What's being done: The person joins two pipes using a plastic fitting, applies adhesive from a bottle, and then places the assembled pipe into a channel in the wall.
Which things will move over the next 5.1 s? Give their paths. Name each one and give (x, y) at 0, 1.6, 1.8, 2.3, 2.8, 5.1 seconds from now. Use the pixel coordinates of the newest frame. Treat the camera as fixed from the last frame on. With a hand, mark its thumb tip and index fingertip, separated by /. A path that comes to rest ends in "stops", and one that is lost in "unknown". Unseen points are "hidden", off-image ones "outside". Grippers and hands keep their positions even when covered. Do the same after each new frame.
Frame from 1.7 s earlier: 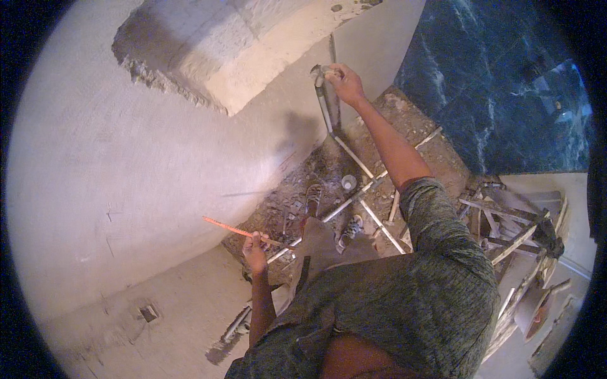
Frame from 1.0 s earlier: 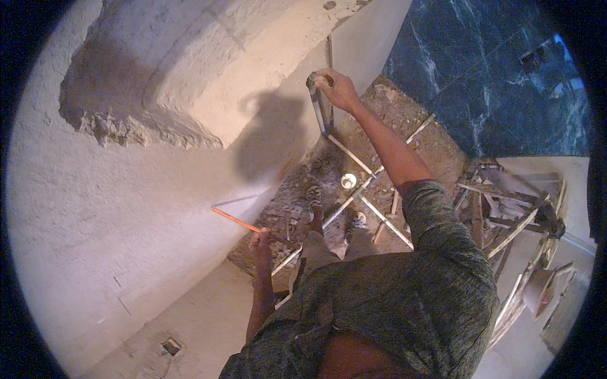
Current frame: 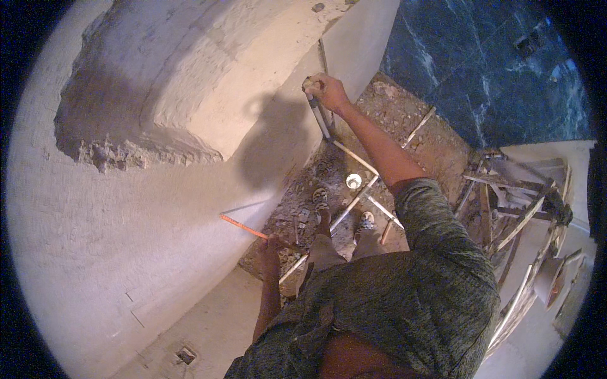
white pipe assembly with gray fittings: (322, 123) (315, 121) (310, 115) (301, 93) (319, 119) (290, 102)
orange hacksaw blade: (251, 231) (299, 185) hidden hidden hidden hidden
left hand: (274, 236)/(279, 242) (297, 203)/(295, 205) (302, 197)/(300, 198) (315, 140)/(313, 134) (311, 82)/(317, 76) unknown
right hand: (308, 90)/(312, 82) (361, 154)/(361, 147) (360, 156)/(360, 148) (351, 156)/(354, 154) (347, 152)/(348, 151) (341, 153)/(343, 150)

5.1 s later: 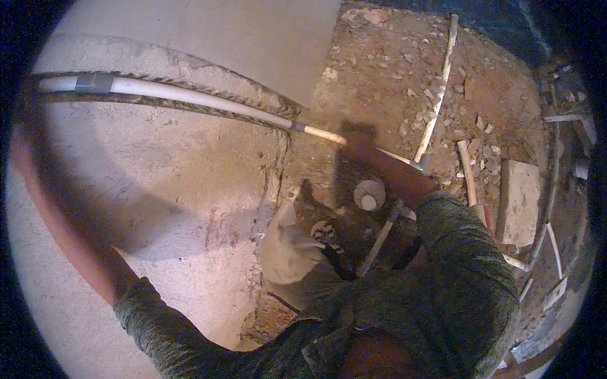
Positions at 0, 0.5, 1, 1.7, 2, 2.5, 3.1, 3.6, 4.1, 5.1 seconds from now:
white pipe assembly with gray fittings: (223, 104) (218, 108) (221, 105) (200, 99) (198, 100) (195, 99) (201, 102) stops
right hand: (342, 149)/(344, 143) (340, 148)/(345, 145) (341, 147)/(343, 143) (335, 144)/(334, 137) (334, 145)/(336, 137) (334, 146)/(335, 138) (338, 149)/(338, 141) (336, 148)/(335, 139) stops

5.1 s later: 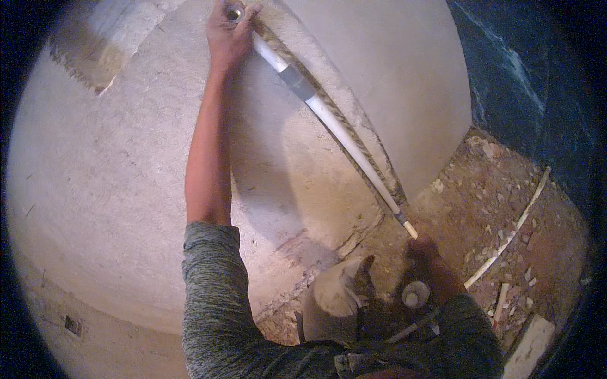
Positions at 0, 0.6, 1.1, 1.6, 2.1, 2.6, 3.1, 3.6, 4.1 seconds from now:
white pipe assembly with gray fittings: (353, 149) (352, 144) (349, 147) (348, 147) (350, 146) (367, 152) (350, 145) stops
left hand: (254, 6)/(242, 9) (262, 6)/outside (258, 20)/(245, 2) (254, 23)/(245, 11) (253, 21)/(242, 9) (251, 16)/(242, 4) (247, 17)/(241, 9) (243, 17)/(237, 9) (251, 22)/(244, 11)
right hand: (409, 247)/(412, 238) (410, 245)/(413, 236) (411, 242)/(413, 232) (411, 240)/(412, 229) (410, 238)/(412, 226) (418, 233)/(419, 220) (409, 238)/(413, 225) (408, 237)/(412, 227) (405, 238)/(409, 231)

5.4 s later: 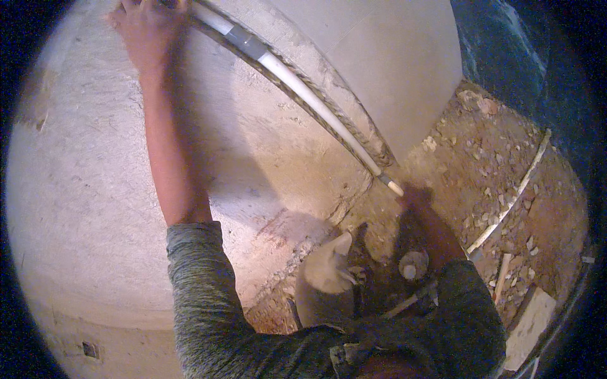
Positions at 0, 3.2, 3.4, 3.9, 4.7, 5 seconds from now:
right hand: (402, 202)/(405, 183) (407, 196)/(411, 188) (407, 198)/(411, 193) stops

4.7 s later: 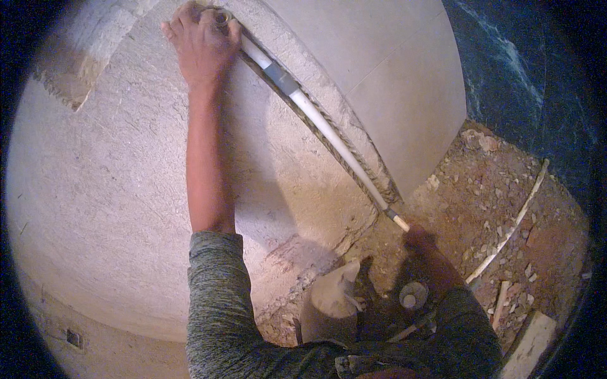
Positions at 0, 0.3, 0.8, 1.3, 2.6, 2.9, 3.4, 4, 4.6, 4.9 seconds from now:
white pipe assembly with gray fittings: (340, 146) (341, 147) (342, 147) (342, 150) (349, 157) (349, 157) (349, 157) (343, 157) (333, 151) (333, 146)
left hand: (235, 20)/(219, 10) (236, 21)/(221, 11) (237, 20)/(220, 8) (239, 16)/(218, 1) (320, 313)/(314, 313) (320, 327)/(314, 326) (312, 297)/(306, 292) (237, 20)/(227, 9) (211, 7)/outside outside
right hand: (407, 235)/(411, 230) (407, 235)/(410, 231) (407, 231)/(411, 227) (421, 196)/(427, 193) (550, 112)/(543, 100) (552, 117)/(546, 105) (488, 108)/(481, 102) (383, 171)/(387, 161) (367, 164)/(372, 151) (353, 175)/(360, 156)

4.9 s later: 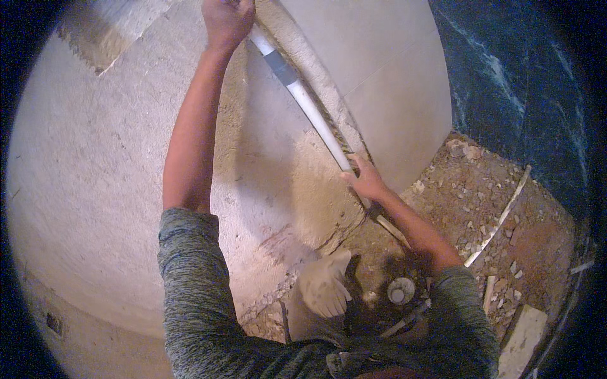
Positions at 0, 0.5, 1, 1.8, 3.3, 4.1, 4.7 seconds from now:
white pipe assembly with gray fittings: (330, 140) (326, 142) (329, 140) (337, 140) (337, 136) (347, 144) (341, 147)
left hand: outside outside outside outside outside outside (260, 16)/(265, 1)
right hand: (345, 173)/(351, 156) (334, 176)/(344, 170) (338, 176)/(348, 169) (346, 173)/(355, 166) (348, 166)/(352, 161) (348, 164)/(356, 166) (342, 171)/(348, 165)

